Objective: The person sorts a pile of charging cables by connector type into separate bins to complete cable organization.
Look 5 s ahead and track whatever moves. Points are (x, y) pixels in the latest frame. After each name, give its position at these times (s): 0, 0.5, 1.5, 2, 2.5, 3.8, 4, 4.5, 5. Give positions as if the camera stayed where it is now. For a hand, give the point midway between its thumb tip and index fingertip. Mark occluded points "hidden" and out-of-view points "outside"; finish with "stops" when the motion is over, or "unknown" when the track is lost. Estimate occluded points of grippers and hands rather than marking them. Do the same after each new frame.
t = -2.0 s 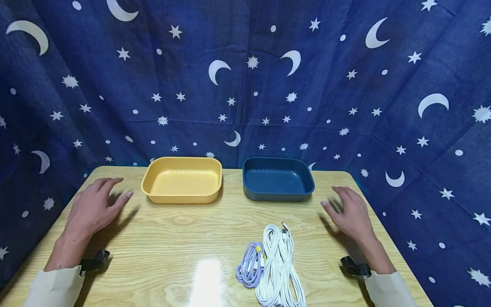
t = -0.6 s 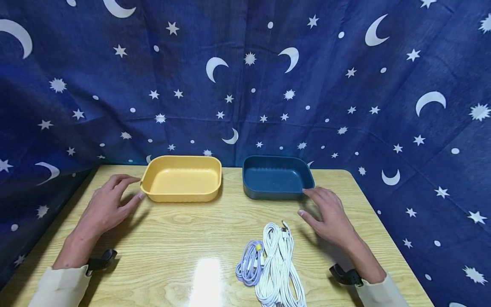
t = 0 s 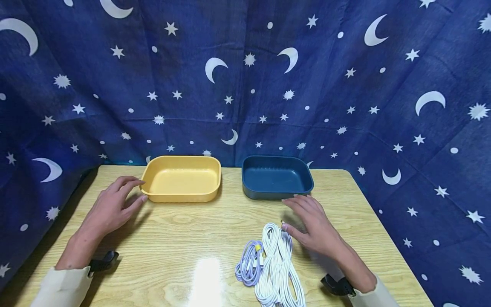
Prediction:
small coiled lavender charging cable: (251, 257) (251, 257) (251, 257) (251, 257) (251, 261) (258, 245) (257, 240) (255, 221) (247, 208)
right hand: (285, 215) (272, 228) (255, 256) (254, 262) (257, 263) (268, 238) (268, 231) (262, 215) (252, 203)

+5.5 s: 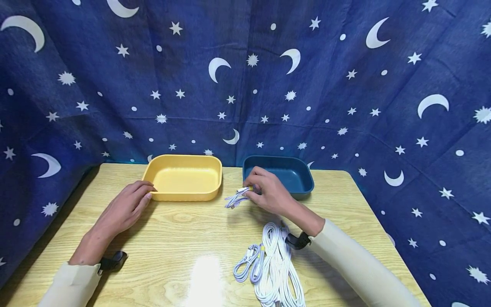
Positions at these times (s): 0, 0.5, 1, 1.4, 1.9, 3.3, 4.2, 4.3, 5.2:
small coiled lavender charging cable: (238, 197) (227, 193) (212, 181) (205, 178) (202, 181) (203, 186) stops
right hand: (245, 192) (237, 188) (221, 176) (213, 172) (209, 173) (226, 192) (236, 218) (239, 222) (259, 248)

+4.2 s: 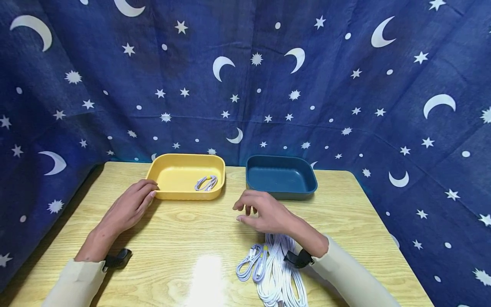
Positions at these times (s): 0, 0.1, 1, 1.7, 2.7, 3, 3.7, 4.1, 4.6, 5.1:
coiled lavender charging cable with yellow tie: (249, 262) (249, 262) (249, 262) (249, 262) (250, 264) (252, 265) (255, 262) (257, 258) (256, 249) (257, 248)
right hand: (237, 215) (239, 219) (259, 244) (264, 263) (265, 264) (266, 262) (263, 256) (263, 252) (259, 246) (260, 244)

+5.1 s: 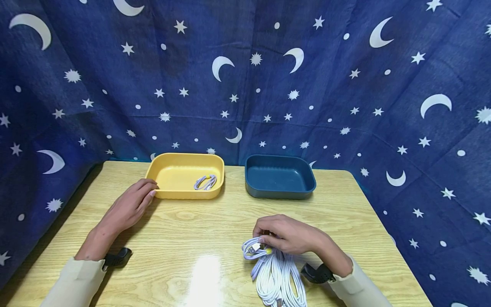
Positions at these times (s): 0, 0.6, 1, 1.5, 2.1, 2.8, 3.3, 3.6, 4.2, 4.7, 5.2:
coiled lavender charging cable with yellow tie: (255, 247) (257, 244) (257, 237) (254, 239) (253, 249) (249, 235) (244, 220) (242, 208) (227, 189) (216, 181) (209, 175)
small coiled lavender charging cable: (259, 265) (257, 258) (257, 243) (255, 244) (251, 236) (256, 239) stops
right hand: (258, 243) (257, 237) (258, 230) (256, 233) (252, 239) (252, 227) (248, 212) (246, 202) (231, 183) (222, 175) (215, 169)

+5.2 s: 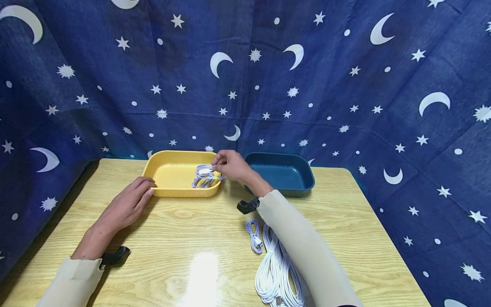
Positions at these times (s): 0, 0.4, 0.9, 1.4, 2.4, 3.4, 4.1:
right hand: (213, 167) (207, 170) (207, 169) (215, 173) (229, 200) (249, 221) (253, 235)

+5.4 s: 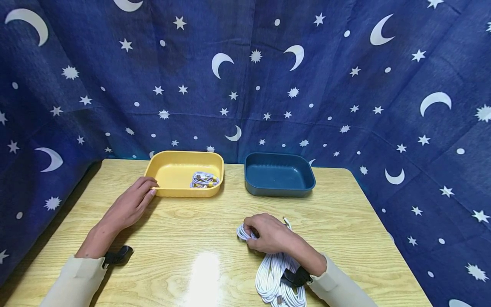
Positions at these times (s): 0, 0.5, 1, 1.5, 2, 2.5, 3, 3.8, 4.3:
small coiled lavender charging cable: (246, 233) (244, 231) (244, 227) (243, 214) (238, 204) (231, 196) (226, 187) (211, 178) (205, 177)
right hand: (252, 239) (247, 239) (246, 234) (244, 220) (239, 208) (234, 200) (229, 191) (209, 180) (201, 181)

